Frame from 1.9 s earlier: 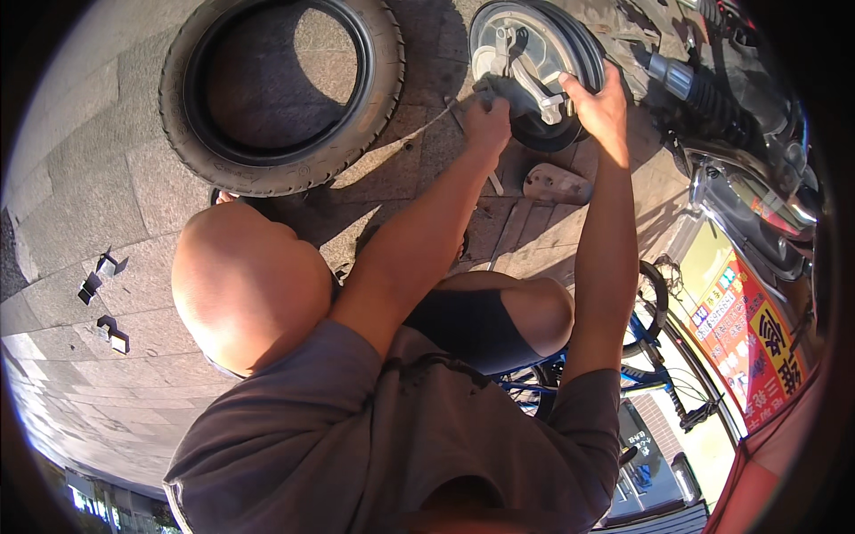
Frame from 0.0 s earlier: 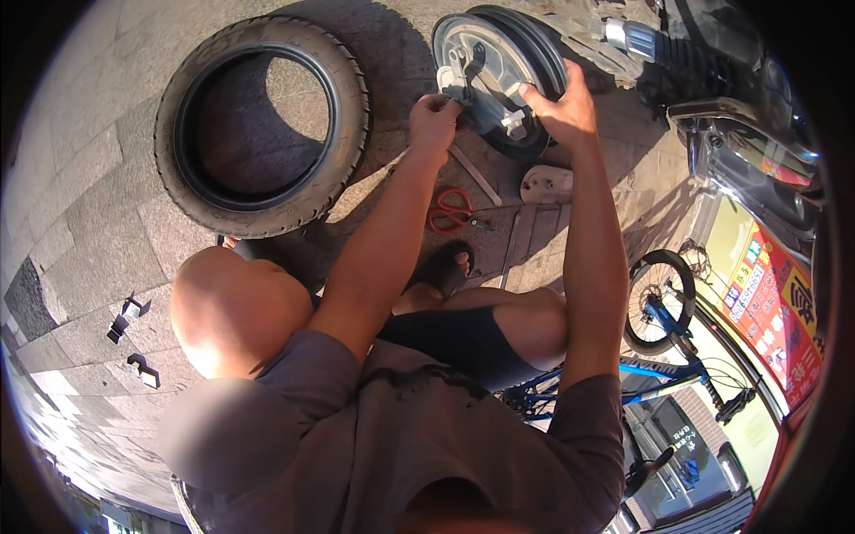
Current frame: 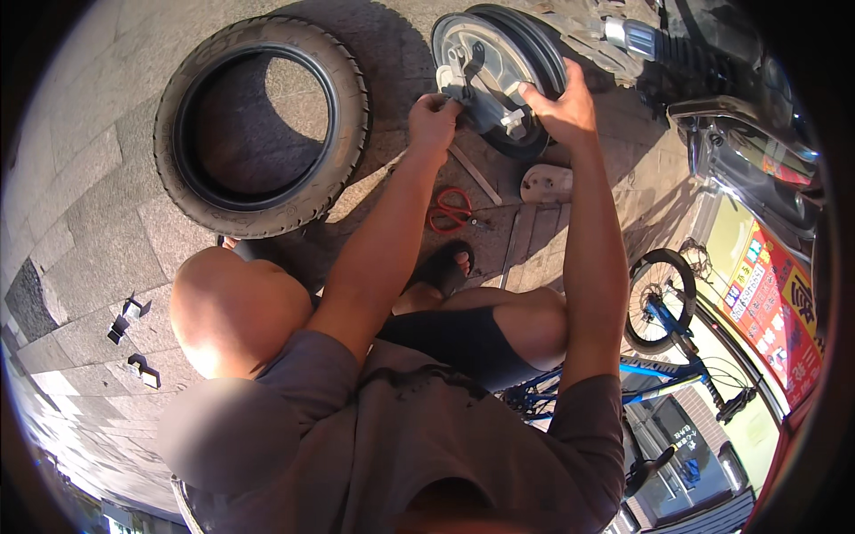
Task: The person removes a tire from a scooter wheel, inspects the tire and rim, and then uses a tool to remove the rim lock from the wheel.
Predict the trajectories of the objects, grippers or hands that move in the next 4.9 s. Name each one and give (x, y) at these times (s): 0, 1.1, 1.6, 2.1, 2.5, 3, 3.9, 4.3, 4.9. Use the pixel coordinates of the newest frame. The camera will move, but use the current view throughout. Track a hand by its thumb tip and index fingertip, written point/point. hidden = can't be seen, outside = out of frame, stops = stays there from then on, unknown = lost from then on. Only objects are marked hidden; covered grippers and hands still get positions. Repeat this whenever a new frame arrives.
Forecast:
gray drum brake plate with lever arm: (474, 88) (476, 88) (472, 87) (468, 85) (466, 82) (469, 80) (454, 80) (455, 81) (461, 89)
left hand: (460, 95)/(454, 98) (456, 103)/(452, 107) (444, 106)/(442, 110) (440, 106)/(444, 110) (433, 110)/(434, 113) (402, 122)/(396, 121) (454, 108)/(439, 94) (452, 108)/(436, 99) (461, 112)/(439, 106)

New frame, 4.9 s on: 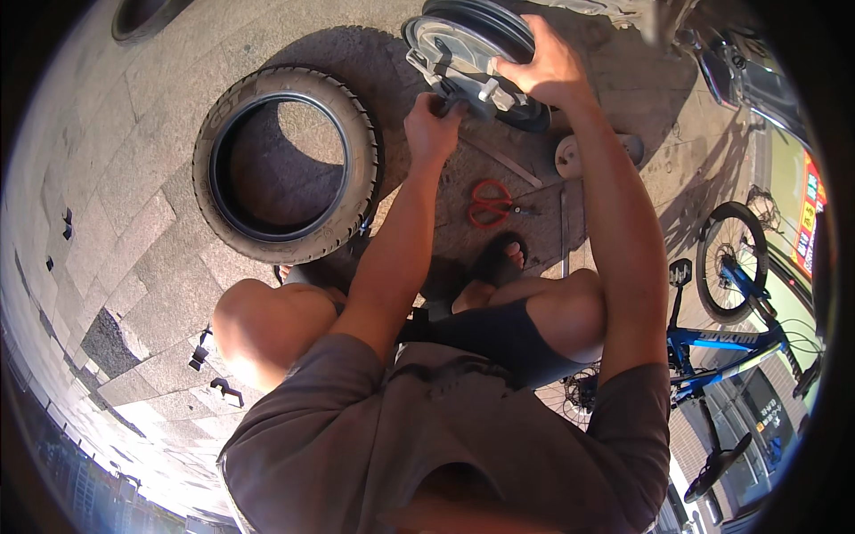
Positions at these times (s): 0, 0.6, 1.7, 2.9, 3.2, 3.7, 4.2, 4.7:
left hand: (464, 105)/(442, 104) (455, 105)/(442, 100) (456, 103)/(443, 99) (456, 101)/(443, 96) (454, 101)/(442, 98) (438, 89)/(448, 92) (436, 91)/(449, 96) (454, 97)/(445, 95)

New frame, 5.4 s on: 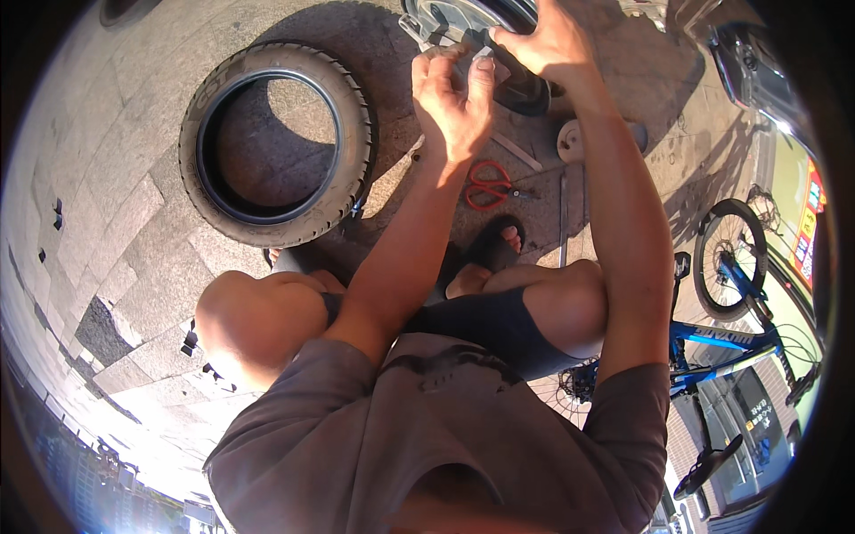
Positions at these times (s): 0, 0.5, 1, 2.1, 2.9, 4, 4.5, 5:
gray drum brake plate with lever arm: (457, 56) (460, 72) (453, 72) (460, 70) stops
left hand: (490, 69)/(462, 49) (501, 109)/(488, 111) (499, 108)/(496, 113) (509, 116)/(507, 122) (445, 69)/(450, 73) stops
right hand: (490, 28)/outside (489, 29)/outside (481, 26)/(522, 0) (501, 36)/(532, 4) stops

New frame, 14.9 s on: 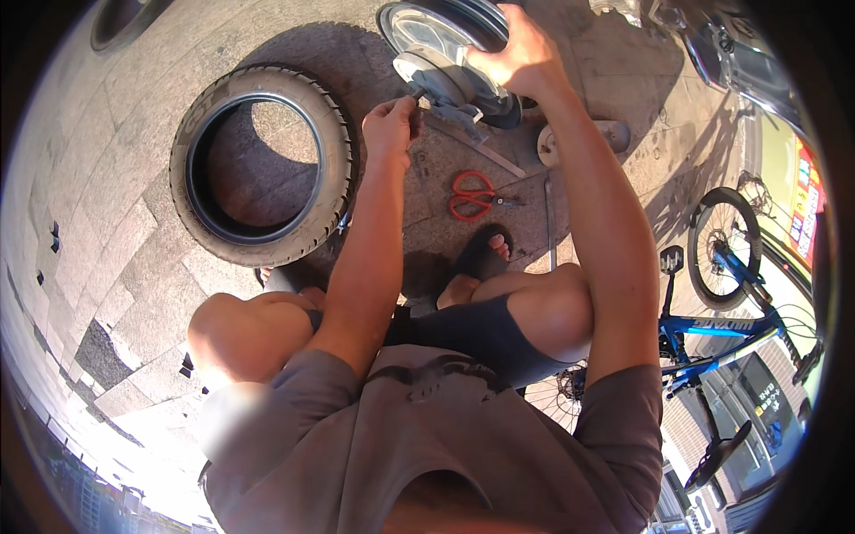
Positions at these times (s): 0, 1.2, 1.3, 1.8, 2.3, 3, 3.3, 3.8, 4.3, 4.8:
black and silver scooter wheel rim: (450, 49) (451, 49) (453, 48) (453, 48) (455, 46) (460, 53) (464, 56) (474, 55) (464, 44) (451, 38)
gray drum brake plate with lever arm: (433, 83) (432, 84) (434, 84) (434, 84) (435, 85) (437, 87) (441, 90) (457, 92) (426, 85) (431, 85)
small metal axle nut: (414, 101) (387, 130) (391, 132) hidden hidden hidden hidden hidden hidden hidden
left hand: (407, 100)/(412, 102) (400, 128)/(389, 126) (403, 133)/(386, 128) (415, 94)/(413, 91) (415, 99)/(409, 94) (407, 100)/(406, 97) (376, 109)/(378, 108) (380, 134)/(372, 128) (423, 76)/(433, 88) (437, 69)/(396, 58)
right hand: (459, 46)/(495, 17) (456, 45)/(493, 13) (459, 46)/(494, 13) (455, 45)/(491, 14) (461, 48)/(494, 16) (454, 44)/(496, 14) (444, 48)/outside (457, 46)/outside (446, 46)/(487, 10) (464, 51)/(495, 9)

